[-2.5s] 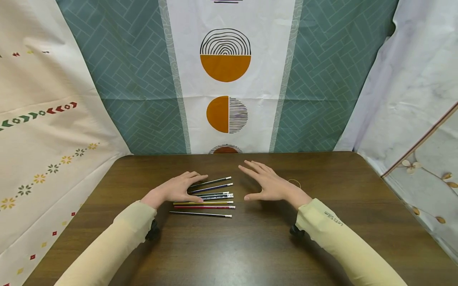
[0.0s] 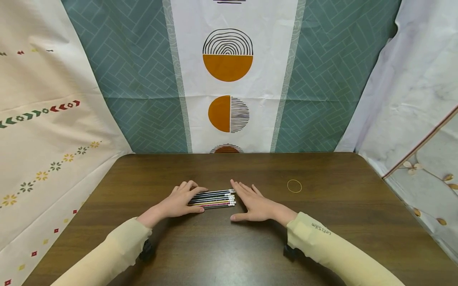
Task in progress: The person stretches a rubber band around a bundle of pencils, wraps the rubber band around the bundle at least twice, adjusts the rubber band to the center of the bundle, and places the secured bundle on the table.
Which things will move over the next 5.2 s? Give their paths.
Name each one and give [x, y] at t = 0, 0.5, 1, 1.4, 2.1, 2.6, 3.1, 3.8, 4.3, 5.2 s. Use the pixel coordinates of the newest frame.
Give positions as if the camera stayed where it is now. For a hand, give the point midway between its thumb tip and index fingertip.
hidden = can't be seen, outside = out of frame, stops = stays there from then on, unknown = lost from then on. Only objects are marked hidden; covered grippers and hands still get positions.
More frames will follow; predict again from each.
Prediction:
left hand: [203, 200] [195, 195] [194, 194] [194, 194] [194, 195] [194, 196] [194, 199] [196, 203] stops

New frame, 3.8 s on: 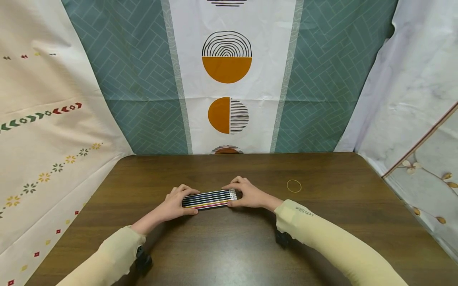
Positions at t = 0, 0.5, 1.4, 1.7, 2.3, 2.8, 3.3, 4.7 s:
bundle of pencils: [209, 200] [210, 200] [211, 199] [211, 199] [212, 199] [214, 197] [215, 197] [230, 192]
left hand: [196, 203] [197, 204] [197, 205] [195, 207] [193, 208] [196, 207] [203, 210] [229, 199]
right hand: [222, 197] [223, 199] [225, 200] [226, 200] [226, 201] [229, 200] [225, 201] [234, 188]

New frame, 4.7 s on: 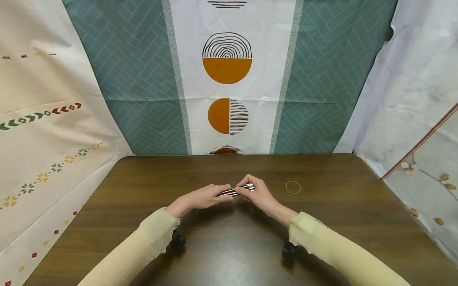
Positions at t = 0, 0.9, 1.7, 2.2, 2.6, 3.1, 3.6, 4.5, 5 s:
bundle of pencils: [229, 193] [237, 189] [242, 189] [244, 191] [246, 190] [246, 190] [246, 193] [248, 194] [244, 192]
left hand: [228, 199] [238, 196] [243, 196] [244, 199] [246, 199] [246, 198] [247, 202] [251, 201] [248, 198]
right hand: [234, 189] [253, 176] [256, 179] [255, 186] [257, 178] [256, 179] [256, 187] [262, 186] [270, 179]

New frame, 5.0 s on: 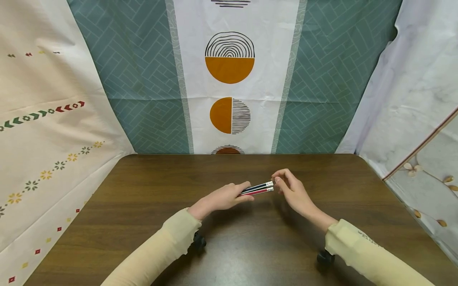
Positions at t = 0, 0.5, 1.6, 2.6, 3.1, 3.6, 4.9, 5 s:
bundle of pencils: [246, 191] [243, 190] [240, 190] [241, 191] [240, 191] [243, 190] [240, 170] [239, 170]
yellow rubber band: [295, 187] [295, 187] [293, 185] [284, 194] [271, 192] [257, 190] [251, 179] [251, 179]
left hand: [250, 198] [249, 194] [245, 196] [247, 196] [246, 196] [249, 196] [247, 167] [246, 168]
right hand: [272, 178] [288, 184] [293, 188] [281, 197] [266, 192] [253, 192] [250, 198] [251, 196]

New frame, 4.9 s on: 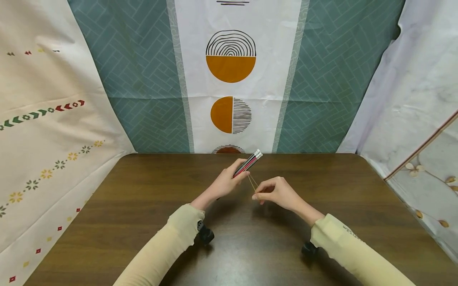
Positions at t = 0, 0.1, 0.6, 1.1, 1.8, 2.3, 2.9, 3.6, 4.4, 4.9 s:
bundle of pencils: [240, 170] [239, 170] [239, 174] [247, 179] [243, 173] [244, 178] [247, 197] [242, 176] [244, 183] [244, 186]
yellow rubber band: [252, 180] [252, 180] [251, 177] [255, 170] [255, 166] [253, 173] [256, 186] [249, 172] [260, 179] [255, 184]
left hand: [248, 167] [247, 169] [246, 175] [254, 178] [248, 175] [247, 182] [247, 202] [247, 181] [247, 189] [245, 193]
right hand: [251, 198] [252, 196] [249, 186] [250, 166] [258, 158] [252, 162] [250, 169] [261, 158] [253, 177] [259, 185]

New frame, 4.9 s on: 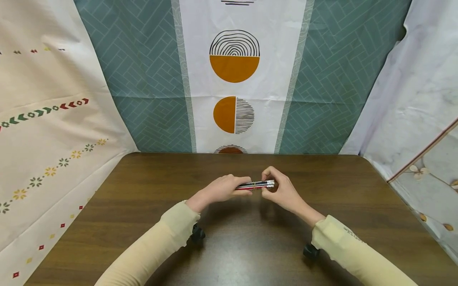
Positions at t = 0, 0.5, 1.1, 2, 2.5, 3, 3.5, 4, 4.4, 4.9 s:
bundle of pencils: [246, 186] [248, 188] [247, 189] [256, 185] stops
right hand: [262, 186] [260, 188] [253, 190] [263, 187] [255, 185] [264, 188] [254, 187] [260, 190] [254, 190] [257, 188]

